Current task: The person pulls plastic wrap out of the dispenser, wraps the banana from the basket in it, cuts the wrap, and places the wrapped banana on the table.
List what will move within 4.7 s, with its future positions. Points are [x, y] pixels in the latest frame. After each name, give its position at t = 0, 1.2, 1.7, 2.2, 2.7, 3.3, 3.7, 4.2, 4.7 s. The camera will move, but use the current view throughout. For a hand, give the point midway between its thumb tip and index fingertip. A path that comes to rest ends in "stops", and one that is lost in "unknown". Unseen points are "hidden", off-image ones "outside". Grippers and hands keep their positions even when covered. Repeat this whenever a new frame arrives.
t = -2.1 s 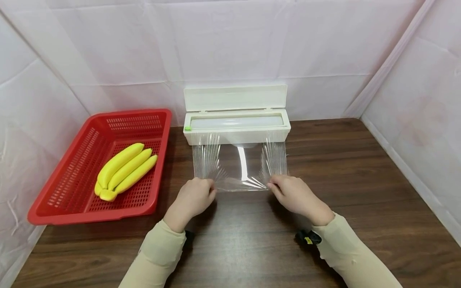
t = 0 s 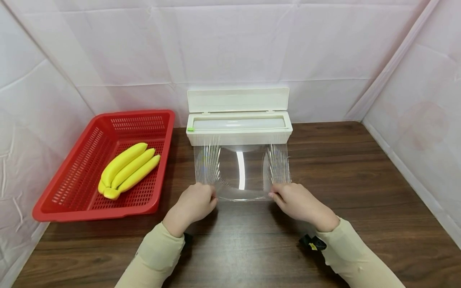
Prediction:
left hand: [215, 199] [215, 204] [216, 206] [216, 207] [212, 209] [212, 208] [213, 210] stops
right hand: [272, 196] [273, 201] [273, 203] [273, 204] [272, 209] [273, 209] [274, 205] [278, 206] [279, 205]

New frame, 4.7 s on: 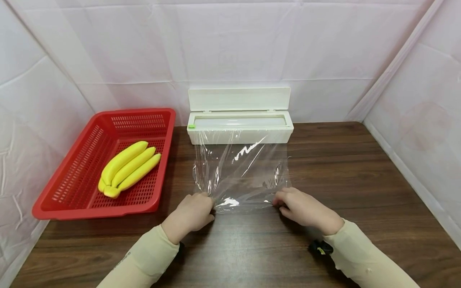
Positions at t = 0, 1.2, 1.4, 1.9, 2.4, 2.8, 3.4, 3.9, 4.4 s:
left hand: [214, 212] [213, 209] [213, 209] [211, 204] [209, 202] [207, 199] [203, 195] [202, 194] [200, 192]

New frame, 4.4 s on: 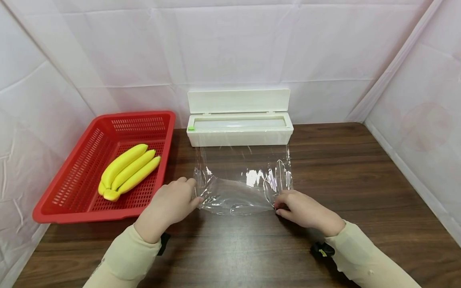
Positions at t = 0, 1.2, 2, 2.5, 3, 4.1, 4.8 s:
left hand: [200, 194] [194, 185] [184, 177] [179, 175] [172, 173] [156, 158] [136, 164]

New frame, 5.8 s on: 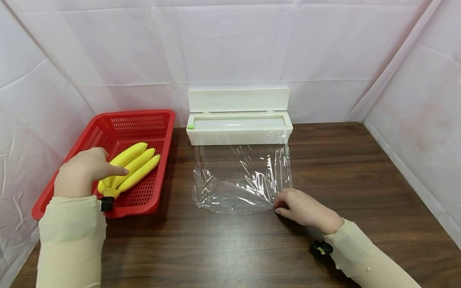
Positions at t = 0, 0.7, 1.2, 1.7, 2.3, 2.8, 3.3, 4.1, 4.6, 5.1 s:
yellow banana bunch: [130, 169] [130, 169] [130, 169] [130, 169] [129, 168] [129, 166] [129, 162] [131, 157] [129, 160] [127, 161]

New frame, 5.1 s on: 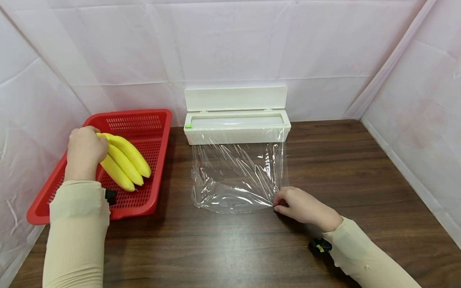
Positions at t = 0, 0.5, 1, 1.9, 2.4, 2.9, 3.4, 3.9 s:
yellow banana bunch: [124, 162] [123, 163] [126, 164] [130, 162] [133, 154] [135, 151] [140, 146] [150, 141]
left hand: [107, 137] [114, 135] [116, 136] [127, 133] [130, 125] [130, 120] [134, 115] [146, 111]

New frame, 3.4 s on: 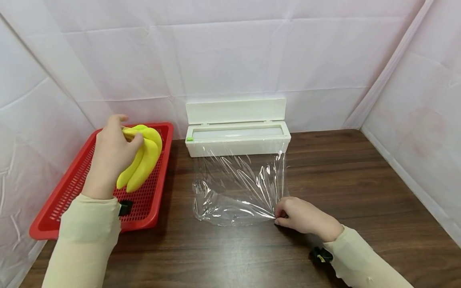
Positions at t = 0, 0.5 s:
yellow banana bunch: [141, 157] [151, 152]
left hand: [137, 127] [148, 123]

